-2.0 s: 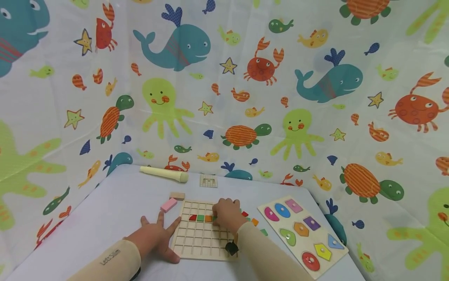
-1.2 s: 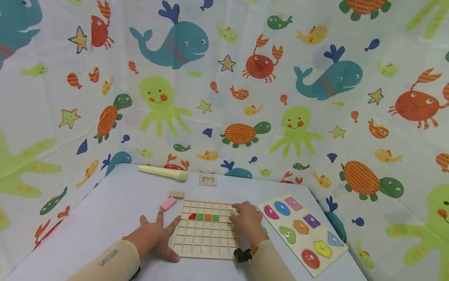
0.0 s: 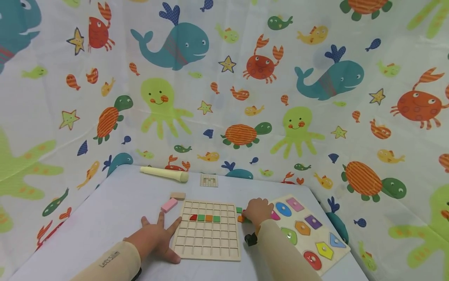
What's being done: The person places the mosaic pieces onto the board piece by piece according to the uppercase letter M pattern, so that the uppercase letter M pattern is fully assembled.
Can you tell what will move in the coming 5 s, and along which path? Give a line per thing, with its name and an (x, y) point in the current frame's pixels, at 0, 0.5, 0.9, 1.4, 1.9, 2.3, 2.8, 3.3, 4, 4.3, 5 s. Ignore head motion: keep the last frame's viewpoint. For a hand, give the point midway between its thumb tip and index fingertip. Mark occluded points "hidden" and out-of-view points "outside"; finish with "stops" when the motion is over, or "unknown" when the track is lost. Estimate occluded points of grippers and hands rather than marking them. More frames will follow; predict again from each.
red mosaic piece: (245, 211) (245, 209) (245, 209) (242, 207) (235, 209) (232, 212) (225, 216) (223, 218) stops
right hand: (243, 215) (239, 215) (239, 216) (235, 214) (229, 214) (225, 218) (219, 222) stops

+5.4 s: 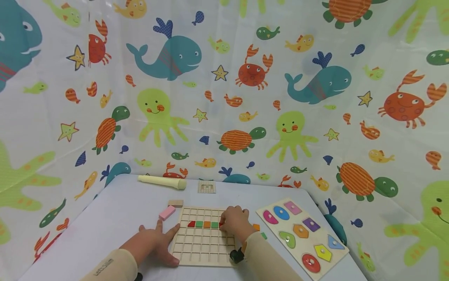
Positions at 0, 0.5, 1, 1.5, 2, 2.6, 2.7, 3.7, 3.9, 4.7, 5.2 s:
green square mosaic tile: hidden hidden hidden (249, 226) (249, 226) (248, 227) (248, 227) (224, 230) (216, 231) (190, 230) (188, 229)
right hand: (216, 230) (217, 220) (231, 217) (246, 224) (247, 227) (244, 230) (244, 230) (219, 234) (210, 236) (185, 233) (183, 233)

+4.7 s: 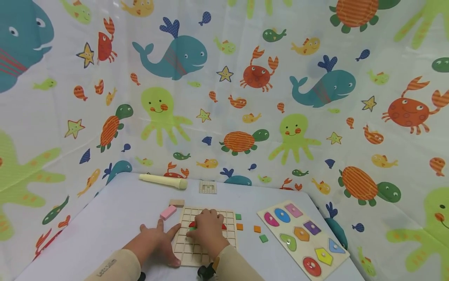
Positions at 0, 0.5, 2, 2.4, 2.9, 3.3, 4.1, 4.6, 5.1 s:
right hand: (186, 233) (184, 233) (191, 233) (219, 230) (240, 227) (236, 228) (237, 230) (236, 231) (235, 226)

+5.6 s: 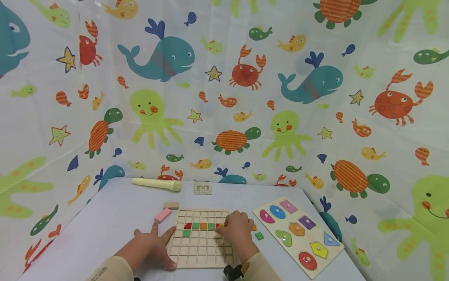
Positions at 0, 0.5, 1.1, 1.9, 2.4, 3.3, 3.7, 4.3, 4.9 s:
orange square mosaic tile: (222, 226) (209, 230) (206, 232) (191, 239) (186, 239) stops
right hand: (216, 232) (204, 235) (200, 238) (186, 246) (180, 243) (180, 240) (181, 242) (181, 244) (187, 248)

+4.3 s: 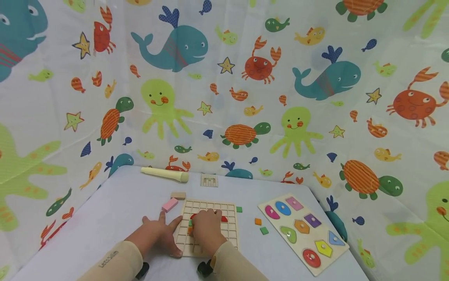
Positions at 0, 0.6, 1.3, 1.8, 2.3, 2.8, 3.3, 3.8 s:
right hand: (188, 234) (193, 238) (193, 231) (203, 230) (227, 228) (253, 228) (261, 234) (260, 235)

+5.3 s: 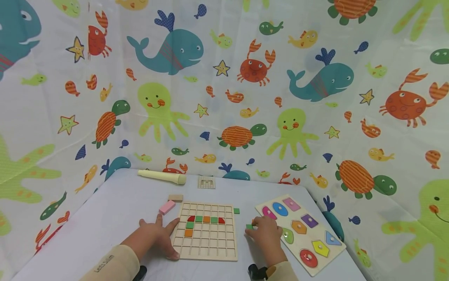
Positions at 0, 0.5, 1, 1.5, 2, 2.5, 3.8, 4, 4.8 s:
green square mosaic tile: (249, 227) (235, 222) (216, 226) (210, 223) (205, 224) stops
right hand: (245, 231) (231, 226) (212, 229) (204, 227) (200, 229) (200, 229) (202, 229) (202, 230) (204, 234)

